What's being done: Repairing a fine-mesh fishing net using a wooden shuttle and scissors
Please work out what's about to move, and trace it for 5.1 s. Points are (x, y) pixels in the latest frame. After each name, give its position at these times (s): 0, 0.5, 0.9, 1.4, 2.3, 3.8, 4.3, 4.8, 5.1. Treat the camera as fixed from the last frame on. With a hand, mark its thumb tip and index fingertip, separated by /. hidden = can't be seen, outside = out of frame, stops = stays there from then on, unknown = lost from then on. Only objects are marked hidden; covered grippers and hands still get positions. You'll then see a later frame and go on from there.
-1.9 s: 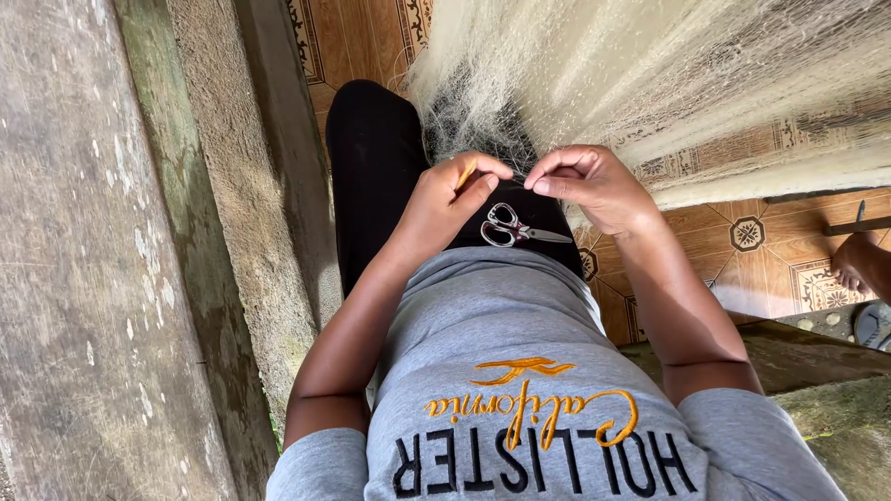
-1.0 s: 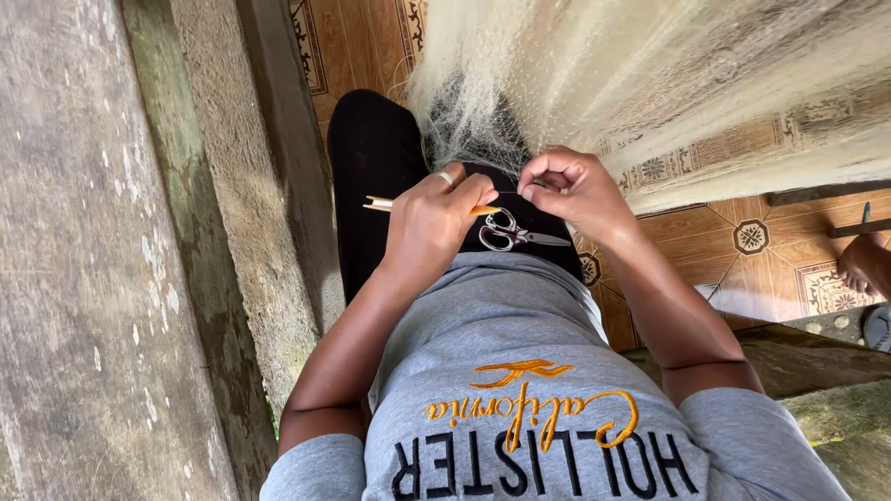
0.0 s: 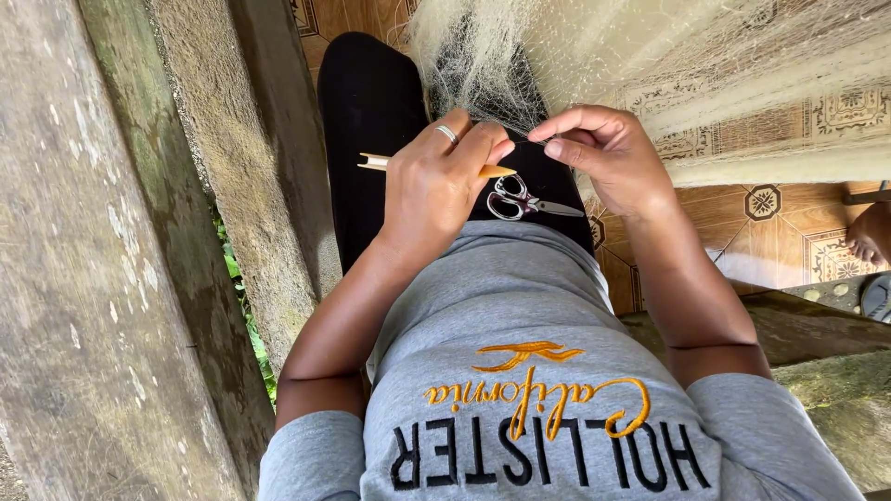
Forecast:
wooden netting shuttle: (436, 167) (433, 168) (464, 210) (461, 215) (463, 222) (464, 222) (428, 160) (447, 165) (447, 113)
fine-mesh fishing net: (613, 72) (616, 69) (628, 53) (639, 43) (638, 29) (643, 30) (642, 38) (631, 33) (624, 29)
left hand: (510, 143)/(497, 144) (505, 144)/(492, 150) (533, 197)/(513, 210) (525, 201)/(512, 218) (520, 209)/(511, 218) (523, 212)/(514, 220) (492, 134)/(492, 125) (504, 147)/(509, 141) (502, 108)/(493, 56)
right hand: (538, 150)/(533, 130) (538, 165)/(539, 151) (546, 163)/(546, 152) (539, 160)/(537, 148) (522, 173)/(523, 161) (527, 176)/(528, 164) (541, 134)/(527, 115) (556, 104)/(546, 81) (551, 102)/(539, 83)

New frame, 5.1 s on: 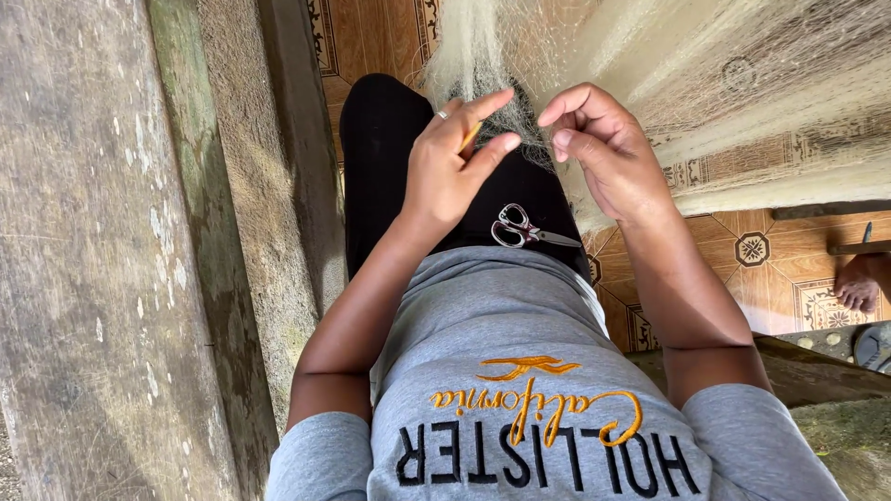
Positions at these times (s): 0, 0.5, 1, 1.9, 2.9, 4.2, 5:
wooden netting shuttle: (465, 141) (442, 167) (442, 196) (439, 211) (430, 207) (464, 223) (520, 140)
fine-mesh fishing net: (620, 78) (608, 89) (605, 110) (615, 103) (617, 107) (628, 113) (628, 112)
left hand: (514, 139)/(507, 95) (498, 149)/(497, 144) (503, 172)/(499, 173) (493, 196)/(494, 194) (471, 196)/(472, 191) (526, 212)/(530, 210) (581, 149)/(582, 147)
right hand: (557, 136)/(546, 120) (560, 132)/(550, 123) (586, 165)/(571, 165) (594, 132)/(573, 131) (627, 163)/(633, 156) (588, 171)/(587, 161) (608, 174)/(607, 170)

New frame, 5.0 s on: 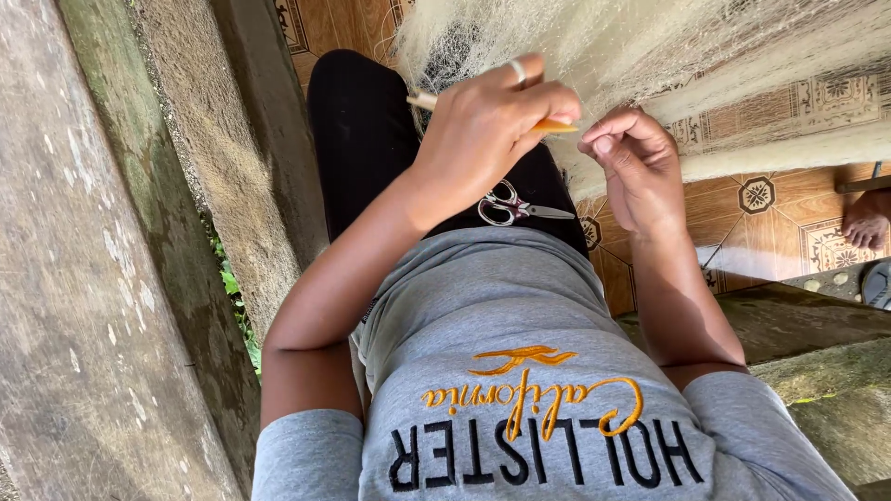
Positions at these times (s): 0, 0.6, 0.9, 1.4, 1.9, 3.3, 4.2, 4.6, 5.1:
wooden netting shuttle: (493, 114) (522, 69) (523, 62) (456, 144) (474, 147) (447, 145) (480, 161) (470, 169) (445, 192)
left hand: (561, 119)/(562, 116) (601, 101)/(575, 98) (593, 96)/(582, 89) (530, 154)/(544, 140) (544, 157)/(550, 133) (491, 114)/(499, 123) (544, 160)/(546, 150) (532, 157)/(533, 147) (510, 170)/(504, 122)
right hand: (596, 140)/(594, 136) (605, 129)/(599, 132) (603, 131)/(592, 134) (579, 163)/(569, 155) (562, 178)/(545, 168) (597, 107)/(615, 104) (563, 150)/(547, 130) (606, 117)/(600, 118) (638, 104)/(631, 106)

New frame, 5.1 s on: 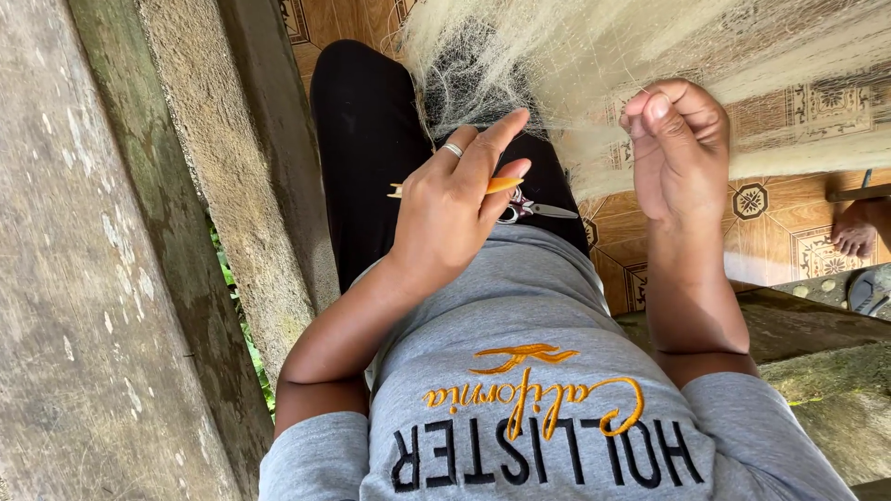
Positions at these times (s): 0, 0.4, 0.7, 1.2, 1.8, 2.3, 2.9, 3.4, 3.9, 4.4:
wooden netting shuttle: (457, 186) (456, 153) (524, 90) (509, 95) (478, 156) (478, 162) (519, 132) (525, 110) (502, 117) (509, 127)
fine-mesh fishing net: (610, 70) (613, 72) (629, 64) (622, 69) (608, 74) stops
left hand: (522, 166)/(519, 117) (511, 140)/(510, 145) (596, 98)/(574, 107) (571, 99)/(566, 106) (548, 152)/(559, 140) (543, 147)/(563, 122) (566, 119)/(586, 82) (583, 115)/(592, 111) (565, 119)/(570, 116) (565, 127)/(569, 126)
right hand: (651, 103)/(644, 105) (651, 103)/(644, 103) (658, 98)/(645, 102) (652, 102)/(638, 108) (655, 98)/(638, 101) (661, 95)/(638, 96) (658, 98)/(628, 89) (658, 98)/(628, 84) (610, 112)/(629, 96) (596, 114)/(579, 104)

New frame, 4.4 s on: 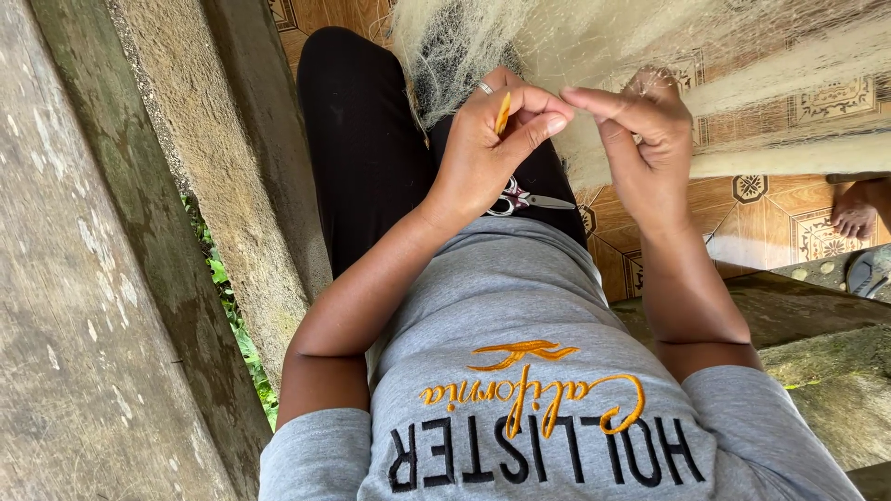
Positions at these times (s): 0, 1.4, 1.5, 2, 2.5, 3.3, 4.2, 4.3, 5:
wooden netting shuttle: (501, 118) (406, 186) (425, 176) (454, 178) (429, 186) (422, 183) (451, 187) (455, 188) (483, 174)
left hand: (561, 117)/(564, 115) (497, 189)/(460, 105) (497, 170)/(486, 111) (510, 161)/(504, 152) (475, 163)/(478, 144) (472, 150)/(473, 146) (493, 173)/(507, 156) (502, 180)/(518, 167) (524, 163)/(536, 143)
right hand: (592, 102)/(574, 92) (548, 134)/(558, 125) (548, 136)/(556, 127) (545, 146)/(552, 138) (545, 145)/(554, 136) (556, 147)/(560, 136) (550, 147)/(556, 136) (549, 147)/(555, 135) (539, 161)/(547, 148)

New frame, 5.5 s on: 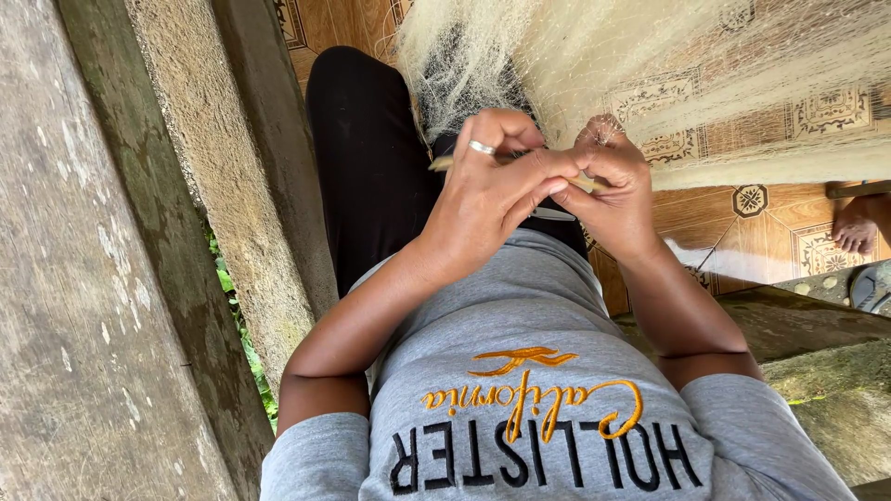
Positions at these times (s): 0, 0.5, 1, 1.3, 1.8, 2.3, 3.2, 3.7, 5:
wooden netting shuttle: (515, 174) (476, 251) (474, 219) (490, 211) (498, 108) (536, 85) (535, 98) (521, 106) (508, 126)
fine-mesh fishing net: (613, 72) (603, 77) (596, 81) (596, 80) (594, 82) (635, 73) (624, 71) (611, 75) (602, 73)
left hand: (560, 181)/(574, 171) (486, 266)/(497, 252) (525, 233)/(523, 231) (529, 221)/(539, 227) (538, 104)/(534, 110) (579, 91)/(572, 94) (582, 105)/(568, 101) (577, 111)/(561, 106) (544, 130)/(532, 132)
right hand: (549, 174)/(552, 168) (551, 165)/(560, 155) (567, 159)/(579, 154) (576, 157)/(582, 153) (576, 134)/(588, 128) (583, 132)/(595, 129) (570, 123)/(594, 132) (573, 126)/(580, 125) (533, 148)/(547, 144)

